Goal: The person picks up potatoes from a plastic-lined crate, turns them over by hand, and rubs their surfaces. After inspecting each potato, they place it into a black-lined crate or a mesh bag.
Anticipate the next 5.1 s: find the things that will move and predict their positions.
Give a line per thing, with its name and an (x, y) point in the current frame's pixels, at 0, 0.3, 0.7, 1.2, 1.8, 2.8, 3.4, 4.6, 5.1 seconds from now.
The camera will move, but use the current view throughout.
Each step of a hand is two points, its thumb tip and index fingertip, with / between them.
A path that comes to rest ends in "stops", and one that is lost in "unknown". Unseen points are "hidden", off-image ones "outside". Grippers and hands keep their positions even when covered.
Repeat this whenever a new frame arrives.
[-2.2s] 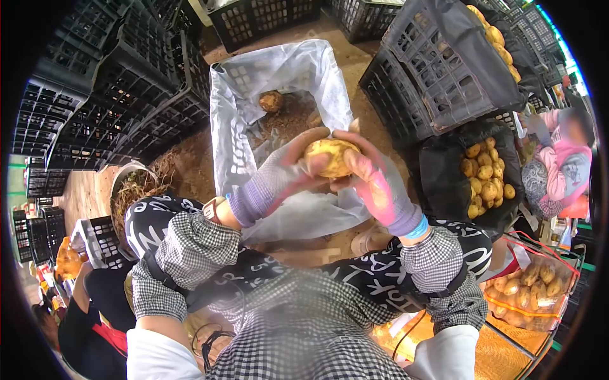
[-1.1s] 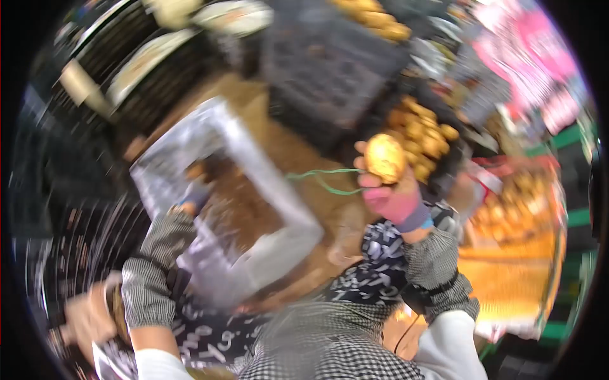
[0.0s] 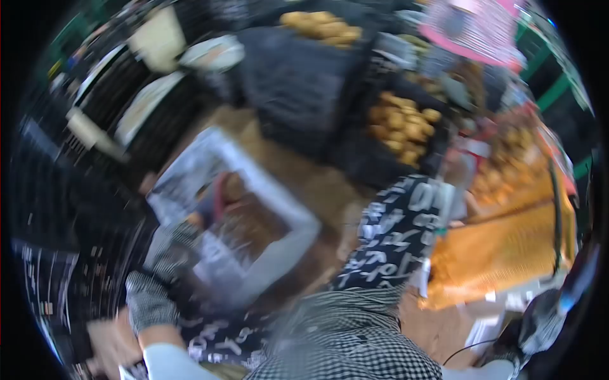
round brown potato: (232, 187) (227, 206) (239, 222) (234, 218) (230, 221) (219, 207) (212, 201) (260, 176) hidden
large muddy yellow potato: (202, 195) (202, 195) (202, 195) (202, 195) (202, 195) (202, 195) (202, 195) (202, 195) (218, 195)
small knife with green cord: hidden (286, 154) (241, 196) (236, 196) (231, 197) (229, 175) (238, 164) hidden hidden
left hand: (224, 178)/(243, 182) (207, 196)/(240, 181) (212, 219)/(245, 205) (214, 210)/(242, 207) (236, 211)/(230, 214) (221, 214)/(223, 190) (231, 217)/(206, 184) (230, 220)/(233, 214) (252, 165)/(249, 159)

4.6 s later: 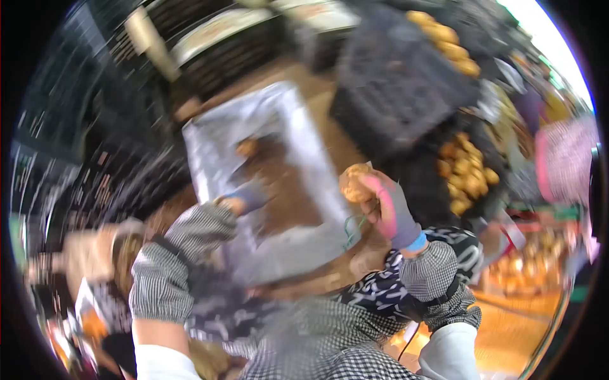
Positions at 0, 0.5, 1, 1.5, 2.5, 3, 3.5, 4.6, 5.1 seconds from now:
large muddy yellow potato: (247, 147) (271, 160) (306, 178) (306, 226) (293, 208) (290, 205) (286, 206) (286, 205) (292, 198)
left hand: (274, 194)/(279, 188) (314, 141)/(312, 133) (316, 169)/(316, 160) (281, 189)/(287, 193) (306, 232)/(282, 192) (300, 230)/(279, 175) (286, 218)/(280, 180) (302, 227)/(284, 180) (292, 222)/(288, 181)

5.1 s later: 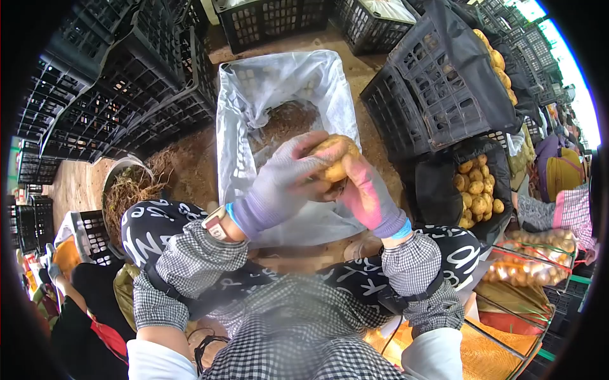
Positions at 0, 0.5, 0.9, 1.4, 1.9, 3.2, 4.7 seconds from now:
large muddy yellow potato: (333, 158) (339, 163) (338, 162) (335, 170) (333, 177) (338, 166) hidden
small knife with green cord: hidden hidden (373, 132) (357, 141) (362, 144) (379, 145) hidden
left hand: (324, 184)/(332, 140) (322, 180)/(330, 129) (326, 155)/(327, 140) (328, 198)/(329, 142) (330, 194)/(328, 147) (342, 196)/(327, 126) (313, 221)/(312, 212)
right hand: (356, 160)/(330, 142) (364, 184)/(340, 138) (326, 185)/(359, 132) (329, 175)/(346, 148) (349, 156)/(343, 149) (349, 190)/(363, 141) (514, 270)/(521, 262)

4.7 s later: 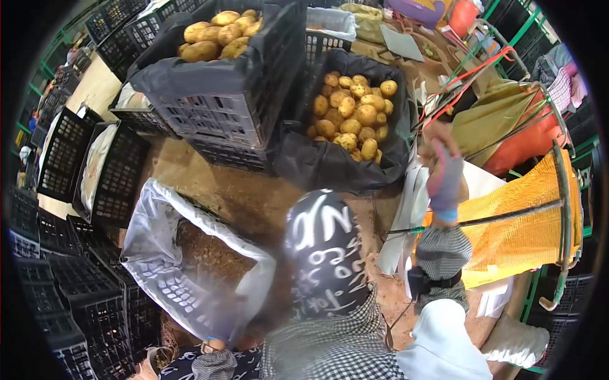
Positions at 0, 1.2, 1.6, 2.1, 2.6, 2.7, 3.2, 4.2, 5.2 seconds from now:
large muddy yellow potato: hidden (348, 126) (215, 247) (211, 262) (206, 146) (175, 73) hidden hidden hidden
small oval potato: hidden hidden hidden hidden (375, 121) (375, 121) (361, 127) (294, 147) hidden
smooth pale yellow potato: (346, 106) (346, 106) (346, 106) (346, 106) (346, 106) (346, 106) (346, 106) (346, 106) (333, 104)
small knife with green cord: hidden hidden hidden (225, 218) (350, 148) (375, 137) hidden hidden hidden
left hand: (236, 300)/(235, 292) (227, 282)/(227, 273) (189, 305)/(170, 245) (232, 290)/(194, 223) (219, 153)/(191, 128) (184, 75)/(174, 64) (217, 107)/(199, 81) (291, 160)/(282, 125) (253, 180)/(250, 171)
right hand: (432, 143)/(431, 124) (375, 122)/(328, 117) (239, 277)/(206, 213) (237, 290)/(205, 232) (339, 181)/(327, 160) (364, 159)/(355, 145) (364, 127)/(360, 130) (304, 148)/(281, 140) (328, 108)/(333, 98)

